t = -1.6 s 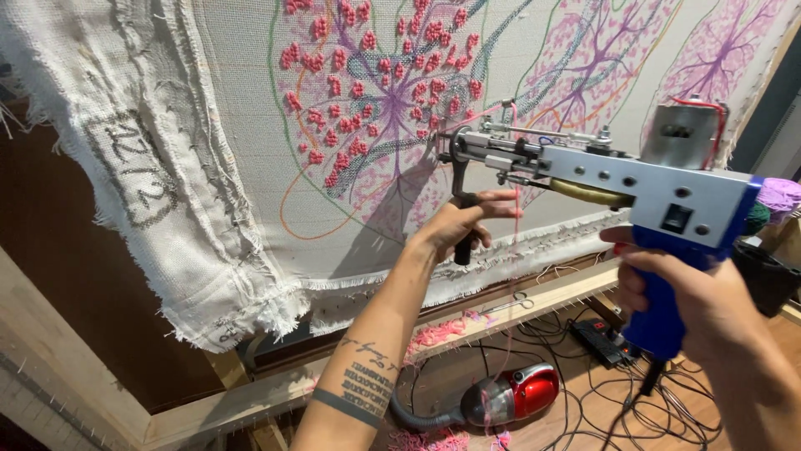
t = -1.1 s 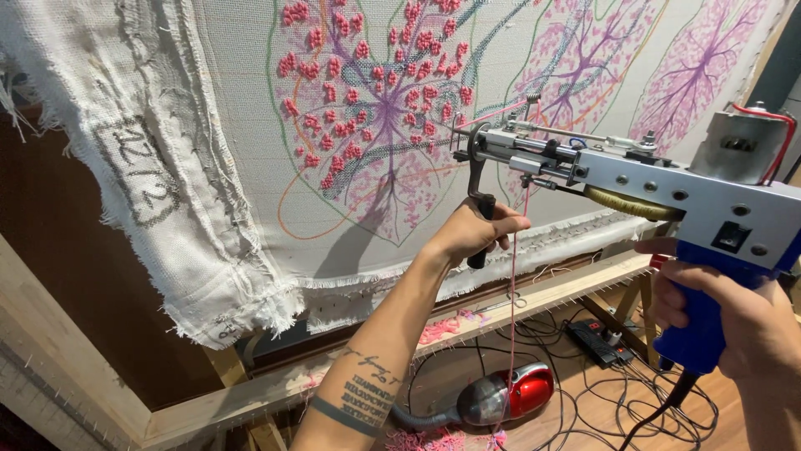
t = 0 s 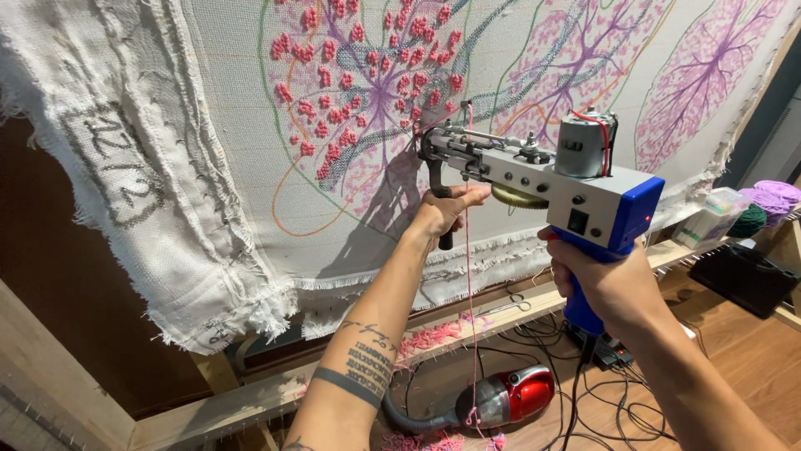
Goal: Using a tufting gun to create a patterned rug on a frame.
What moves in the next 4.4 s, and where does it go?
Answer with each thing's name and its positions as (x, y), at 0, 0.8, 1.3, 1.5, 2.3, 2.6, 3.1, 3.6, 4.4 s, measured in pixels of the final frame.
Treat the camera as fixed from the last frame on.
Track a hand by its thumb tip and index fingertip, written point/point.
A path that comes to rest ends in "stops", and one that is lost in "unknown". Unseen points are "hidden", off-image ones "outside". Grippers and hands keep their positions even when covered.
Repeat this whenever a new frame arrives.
blue and silver tufting gun: (557, 188) (591, 178) (681, 202) (688, 208) (698, 214) (678, 217) (667, 208) (655, 203) (566, 179)
left hand: (488, 191)/(484, 195) (483, 188)/(493, 180) (529, 216)/(540, 219) (533, 234)/(537, 238) (533, 228)/(539, 234) (514, 248)/(514, 260) (523, 213)/(528, 235) (519, 211)/(522, 232) (480, 184)/(479, 199)
right hand: (552, 251)/(550, 241) (586, 240)/(571, 224) (687, 276)/(665, 262) (695, 292)/(667, 256) (701, 297)/(658, 266) (687, 295)/(654, 272) (671, 284)/(643, 268) (659, 276)/(634, 262) (560, 245)/(550, 236)

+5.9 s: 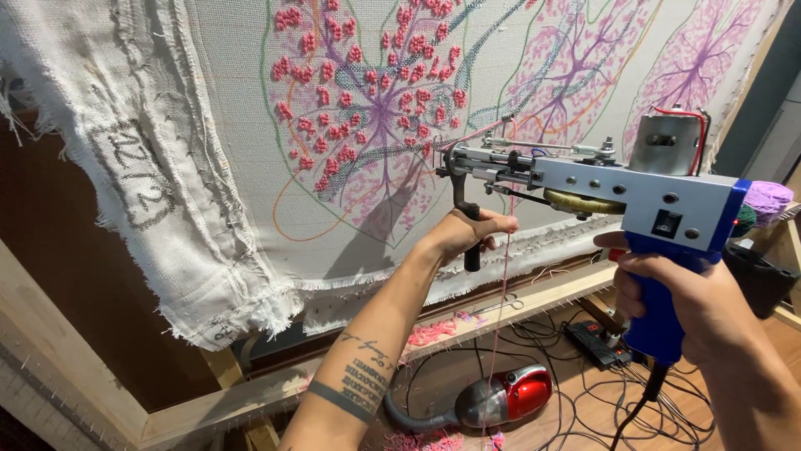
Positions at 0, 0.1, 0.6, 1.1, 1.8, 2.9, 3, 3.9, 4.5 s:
blue and silver tufting gun: (626, 193) (619, 190) (558, 176) (551, 174) (651, 196) (558, 189) (551, 190) (581, 195) (662, 215)
left hand: (515, 225)/(514, 230) (514, 221)/(512, 229) (488, 194)/(486, 206) (481, 184)/(479, 190) (528, 224)/(524, 229) (484, 204)/(477, 213) (476, 203)/(470, 207) (478, 212)/(495, 194) (524, 230)/(526, 237)
right hand: (627, 263)/(604, 244) (620, 258)/(598, 245) (561, 240)/(554, 230) (550, 234)/(546, 225) (660, 265)/(644, 256) (556, 250)/(543, 238) (534, 250)/(534, 244) (576, 258)/(561, 241) (656, 282)/(629, 258)

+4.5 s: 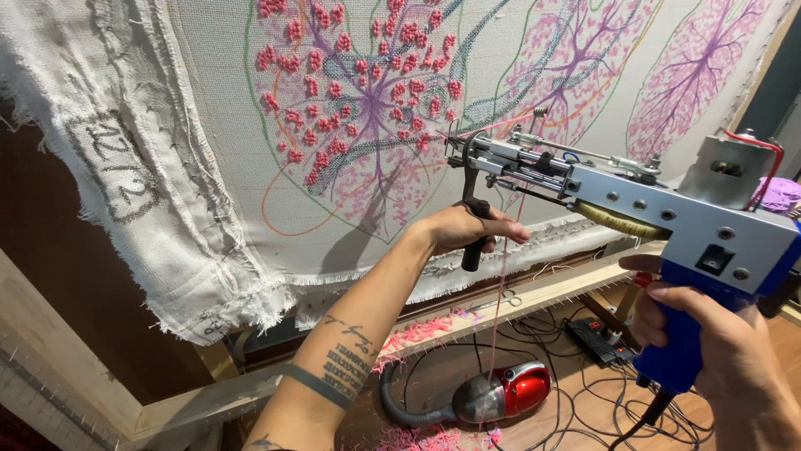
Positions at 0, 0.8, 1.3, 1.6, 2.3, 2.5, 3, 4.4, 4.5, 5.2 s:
blue and silver tufting gun: (666, 217) (677, 237) (645, 241) (657, 237) (678, 244) (686, 246) (675, 246) (662, 254) (658, 253) (622, 238)
left hand: (519, 229)/(521, 236) (491, 213)/(472, 195) (421, 144)/(421, 144) (423, 122)/(422, 120) (432, 141)/(433, 137) (433, 113)/(436, 119) (424, 149)/(426, 145) (525, 240)/(531, 230) (525, 242)/(529, 236) (508, 217)/(496, 235)
right hand: (657, 290)/(629, 263) (664, 307)/(638, 273) (630, 298)/(607, 271) (643, 295)/(616, 272) (662, 306)/(640, 279) (670, 307)/(657, 284) (660, 309)/(635, 284) (652, 317)/(624, 292) (648, 316)/(624, 296) (618, 298)/(616, 279)

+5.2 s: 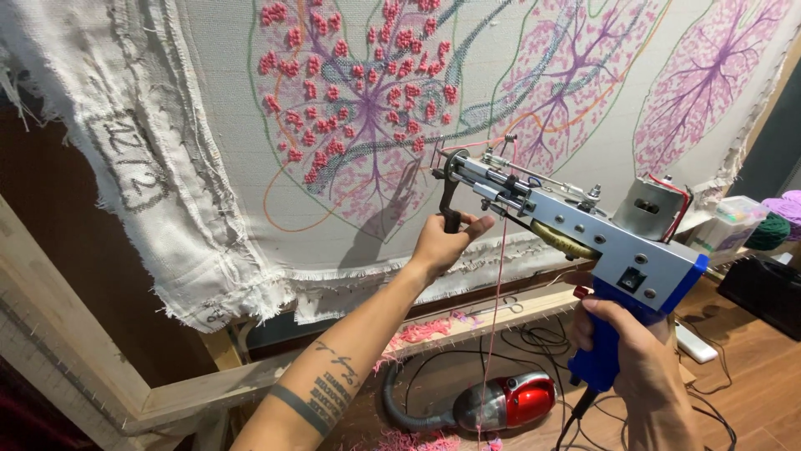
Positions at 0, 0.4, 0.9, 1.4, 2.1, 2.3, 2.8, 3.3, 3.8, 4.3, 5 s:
blue and silver tufting gun: (601, 244) (581, 237) (541, 220) (504, 215) (505, 200) (512, 201) (586, 234) (577, 234) (556, 220) (521, 195) (563, 195)
left hand: (490, 220)/(480, 237) (477, 216)/(467, 234) (464, 209)/(457, 222) (445, 202)/(423, 211) (449, 192)/(432, 208) (450, 190)/(441, 204) (478, 224)/(498, 221) (483, 224)/(500, 223) (477, 222)/(483, 226) (461, 189)/(465, 189) (463, 203)/(487, 194)
right hand: (591, 305)/(592, 286) (572, 297)/(569, 287) (527, 281)/(521, 263) (481, 270)/(479, 258) (487, 258)/(481, 245) (493, 258)/(487, 245) (571, 298)/(558, 269) (570, 295)/(565, 270) (550, 285)/(556, 250) (507, 251)/(509, 237) (551, 262)/(542, 239)

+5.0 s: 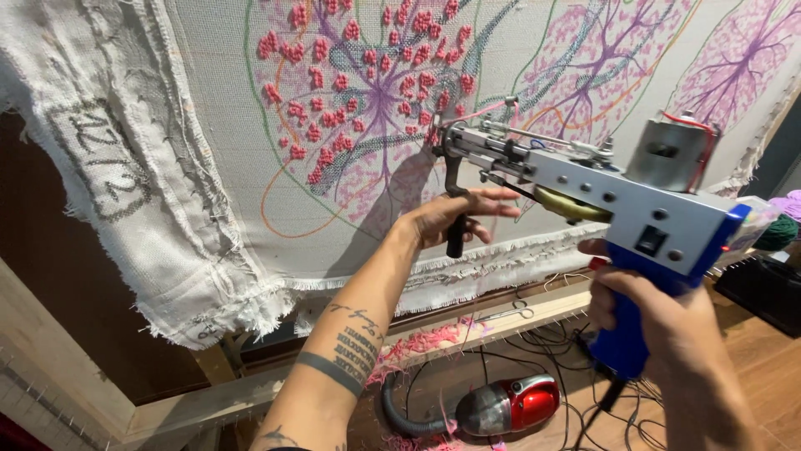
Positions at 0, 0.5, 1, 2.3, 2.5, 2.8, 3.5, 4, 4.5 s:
blue and silver tufting gun: (611, 200) (690, 225) (636, 215) (606, 196) (656, 224) (715, 255) (732, 277) (734, 271) (722, 277)
left hand: (492, 207)/(513, 196) (532, 234)/(534, 239) (519, 230)/(516, 241) (504, 195)/(511, 195) (523, 209)/(531, 215) (551, 219)/(552, 223) (434, 147)/(437, 151) (443, 170)/(431, 154) (485, 236)/(469, 240)
right hand: (604, 277)/(589, 250) (682, 312)/(661, 285) (637, 294)/(622, 272) (601, 272)/(588, 247) (649, 301)/(633, 282) (693, 324)/(676, 293) (705, 341)/(675, 302) (707, 339)/(680, 302) (699, 349)/(676, 308)

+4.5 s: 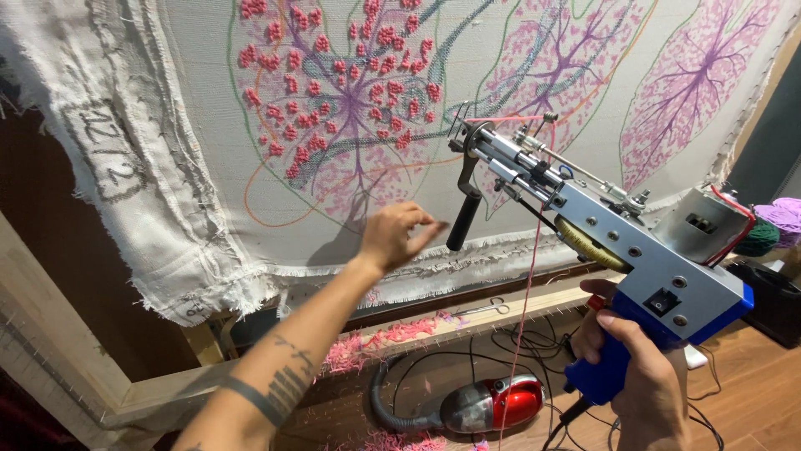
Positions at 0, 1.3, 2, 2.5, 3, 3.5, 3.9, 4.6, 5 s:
blue and silver tufting gun: (630, 254) (528, 284) (546, 294) (543, 289) (543, 287) (578, 258) (578, 232) (562, 226) (638, 226)
left hand: (443, 223)/(431, 227) (404, 298)/(408, 300) (421, 306)/(433, 298) (425, 311)/(424, 313) (424, 284)/(433, 286) (435, 255)/(450, 265) (443, 239)/(458, 247) (427, 237)/(444, 243) (472, 230)/(478, 217)
right hand: (606, 318)/(594, 284) (549, 324)/(512, 313) (554, 344)/(535, 335) (551, 340)/(533, 321) (556, 344)/(530, 320) (607, 325)/(593, 308) (583, 286)/(583, 296) (572, 283)/(554, 277) (634, 285)/(631, 297)

